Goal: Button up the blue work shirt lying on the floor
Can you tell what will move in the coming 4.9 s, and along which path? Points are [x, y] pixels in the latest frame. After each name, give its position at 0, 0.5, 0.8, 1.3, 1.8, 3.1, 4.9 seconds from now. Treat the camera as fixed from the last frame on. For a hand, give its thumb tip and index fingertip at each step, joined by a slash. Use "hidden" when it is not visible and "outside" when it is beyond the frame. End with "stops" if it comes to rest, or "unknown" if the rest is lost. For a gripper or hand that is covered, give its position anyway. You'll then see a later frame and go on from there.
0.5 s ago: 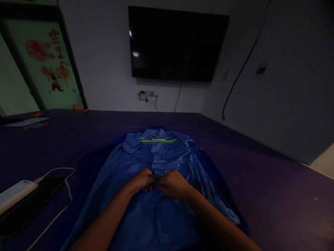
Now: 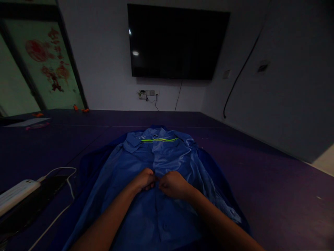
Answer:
left hand: [162, 177]/[154, 185] [162, 177]/[154, 183] [160, 184]/[154, 186] [161, 182]/[153, 183] [165, 195]/[155, 191] [162, 206]/[161, 210] [159, 195]/[159, 198]
right hand: [163, 188]/[160, 191] [163, 186]/[159, 189] [160, 189]/[163, 187] [158, 188]/[164, 187] [166, 205]/[170, 200] [162, 221]/[161, 211] [159, 204]/[156, 200]

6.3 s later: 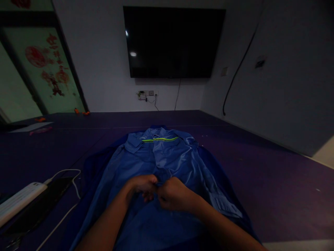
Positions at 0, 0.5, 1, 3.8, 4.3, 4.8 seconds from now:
blue work shirt with neon stripe: [158, 181] [158, 181] [158, 180] [158, 157] [156, 153] [154, 156]
left hand: [157, 196]/[157, 199] [160, 197]/[157, 199] [163, 191]/[160, 193] unknown
right hand: [162, 200]/[161, 201] [163, 197]/[160, 200] [157, 204]/[160, 192] [169, 134]/[163, 131] [161, 137]/[158, 135] [168, 132]/[166, 129]

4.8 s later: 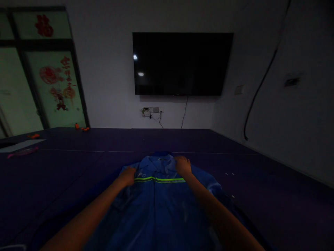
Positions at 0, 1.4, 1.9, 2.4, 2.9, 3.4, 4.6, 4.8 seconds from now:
blue work shirt with neon stripe: [156, 206] [159, 207] [162, 211] [159, 213] [159, 217] [160, 214] stops
left hand: [130, 179]/[134, 175] [155, 182]/[157, 172] [156, 181]/[162, 174] [156, 178]/[159, 178] [155, 176]/[158, 174] [156, 177]/[158, 173] [157, 174]/[159, 174] [158, 174]/[159, 175]
right hand: [176, 165]/[173, 159] [161, 179]/[160, 181] [165, 174]/[164, 177] unknown

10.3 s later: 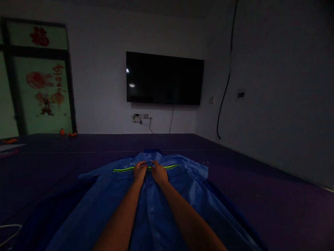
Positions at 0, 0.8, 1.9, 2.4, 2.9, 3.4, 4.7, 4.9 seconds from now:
left hand: [147, 166]/[147, 162] [147, 167]/[147, 162] [148, 169]/[148, 164] [149, 169]/[150, 165] [148, 169]/[150, 164] [149, 166]/[149, 162] [147, 185]/[152, 187] [148, 186]/[153, 185]
right hand: [153, 168]/[152, 164] [152, 170]/[149, 163] [152, 169]/[150, 164] [152, 170]/[150, 166] [152, 170]/[151, 166] [154, 171]/[151, 161] [153, 183]/[151, 185] [154, 180]/[151, 182]

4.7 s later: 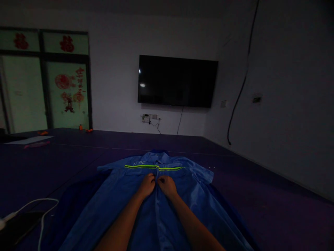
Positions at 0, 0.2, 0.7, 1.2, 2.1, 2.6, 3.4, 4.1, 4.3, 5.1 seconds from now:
left hand: [153, 182]/[158, 184] [154, 183]/[159, 183] [154, 180]/[157, 181] [153, 178]/[156, 179] [154, 179]/[157, 176] [153, 180]/[157, 177] [153, 180]/[156, 177] [156, 178]/[156, 176] stops

